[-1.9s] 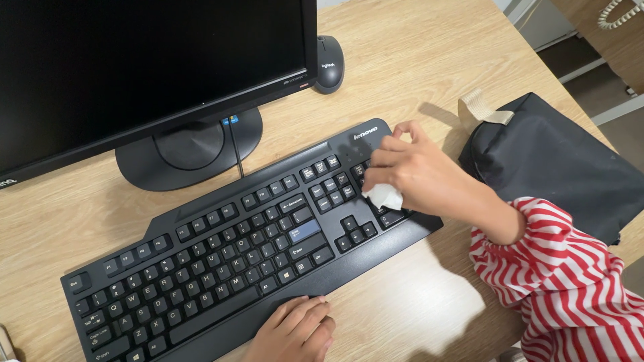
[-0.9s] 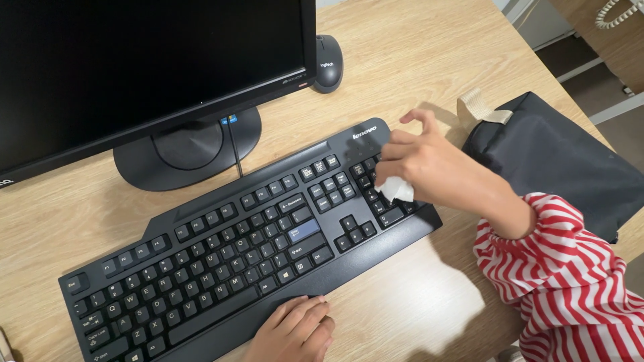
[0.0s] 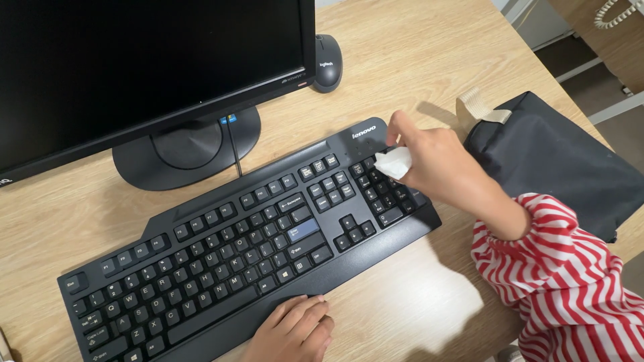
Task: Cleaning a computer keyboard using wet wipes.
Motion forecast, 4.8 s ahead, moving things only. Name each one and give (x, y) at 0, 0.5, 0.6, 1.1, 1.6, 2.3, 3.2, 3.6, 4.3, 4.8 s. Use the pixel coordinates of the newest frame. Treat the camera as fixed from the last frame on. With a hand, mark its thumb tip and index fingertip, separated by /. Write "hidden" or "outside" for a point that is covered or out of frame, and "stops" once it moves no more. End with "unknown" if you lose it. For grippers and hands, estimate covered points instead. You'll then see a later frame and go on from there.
white wet wipe: (393, 163) (393, 171) (392, 173) (395, 177) (397, 191) (399, 186) (383, 156) (392, 180) (412, 183) (399, 216)
right hand: (392, 166)/(394, 138) (393, 180)/(393, 149) (394, 176)/(394, 148) (403, 173)/(399, 152) (416, 191)/(394, 166) (403, 198)/(396, 160) (382, 157)/(389, 131) (403, 186)/(392, 154) (424, 189)/(396, 167) (408, 214)/(383, 209)

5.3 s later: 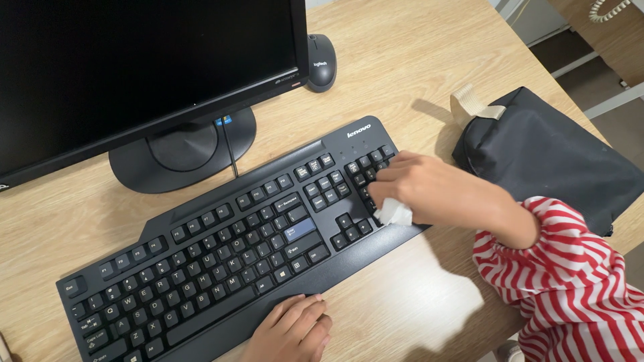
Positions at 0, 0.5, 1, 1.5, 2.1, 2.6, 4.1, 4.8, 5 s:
white wet wipe: (394, 212) (393, 214) (390, 188) (375, 182) (380, 172) (329, 180) (321, 198) (347, 162) (348, 161)
right hand: (399, 201)/(381, 195) (398, 207)/(380, 201) (390, 199)/(378, 165) (377, 194)/(368, 156) (383, 177)/(366, 149) (326, 185)/(331, 167) (316, 194)/(322, 180) (338, 166)/(330, 160) (338, 168)/(330, 164)

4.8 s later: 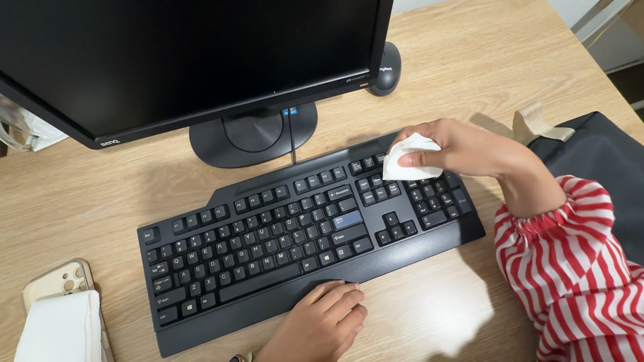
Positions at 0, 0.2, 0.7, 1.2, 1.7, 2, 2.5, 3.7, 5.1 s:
white wet wipe: (411, 160) (412, 159) (384, 193) (380, 196) (380, 195) (376, 197) (385, 194) (402, 187) (395, 189)
right hand: (401, 162)/(392, 156) (402, 164)/(392, 160) (381, 197)/(367, 185) (403, 193)/(370, 184) (404, 191)/(374, 180) (399, 191)/(367, 180) (405, 192)/(377, 181) (424, 177)/(395, 170) (386, 192)/(379, 179)

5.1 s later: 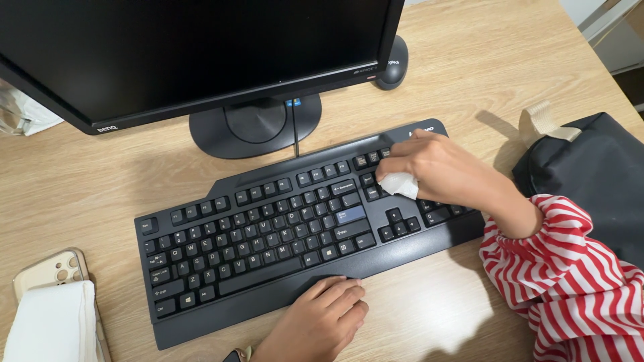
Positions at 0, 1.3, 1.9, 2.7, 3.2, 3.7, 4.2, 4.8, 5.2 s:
white wet wipe: (399, 185) (401, 176) (386, 181) (382, 175) (385, 187) (385, 188) (386, 194) (385, 193) (410, 162)
right hand: (390, 188)/(384, 175) (392, 181)/(387, 169) (382, 184)/(380, 171) (371, 174)/(376, 163) (377, 187)/(381, 175) (376, 190)/(379, 178) (384, 193)/(381, 180) (382, 192)/(382, 179) (389, 161)/(395, 152)

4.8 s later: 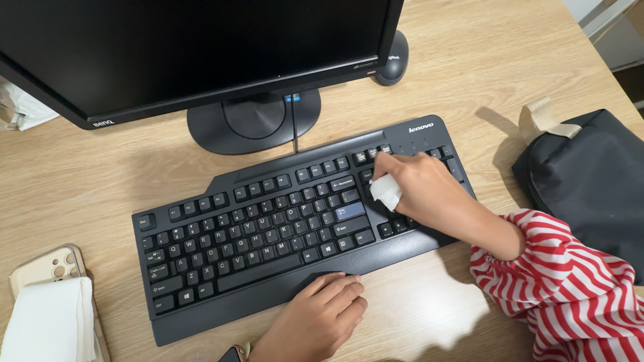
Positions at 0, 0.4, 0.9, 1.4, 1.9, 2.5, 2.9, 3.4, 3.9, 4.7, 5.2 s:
white wet wipe: (385, 190) (411, 158) (391, 170) (387, 169) (340, 207) (331, 222) (307, 203) (308, 245) (308, 249) (308, 248) (297, 285)
left hand: (361, 319)/(358, 306) (360, 328)/(360, 311) (355, 323)/(356, 312) (354, 322)/(353, 309) (322, 264)/(299, 246) (305, 261)/(298, 254) (318, 356)/(322, 330) (322, 358)/(322, 332) outside/(320, 335) (266, 321)/(251, 304) (279, 317)/(283, 323)
right hand: (382, 189)/(382, 176) (390, 158)/(395, 149) (380, 170)/(368, 163) (378, 172)/(371, 164) (340, 206)/(339, 189) (326, 234)/(322, 217) (305, 218)/(302, 194) (317, 230)/(295, 245) (320, 219)/(282, 243) (301, 273)/(297, 254) (310, 331)/(275, 330)

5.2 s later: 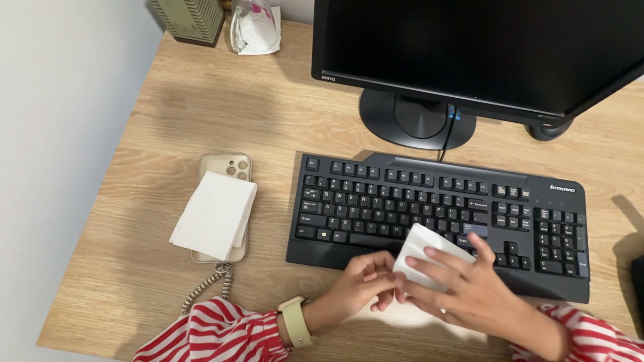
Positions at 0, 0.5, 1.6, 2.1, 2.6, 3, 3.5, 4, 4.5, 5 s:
white wet wipe: (428, 257) (427, 257) (371, 221) (368, 223) (373, 226) (371, 226) (365, 193) (369, 201) (370, 213) (369, 218)
left hand: (400, 275)/(397, 282) (398, 271)/(396, 287) (406, 297)/(401, 299) stops
right hand: (420, 299)/(407, 282) (418, 255)/(405, 255) (373, 210)/(355, 214) (370, 209)/(366, 210) (379, 214)/(366, 214) (376, 214)/(367, 217) (386, 183)/(353, 179) (381, 185)/(359, 190) (375, 199)/(360, 202) (372, 202)/(362, 202)

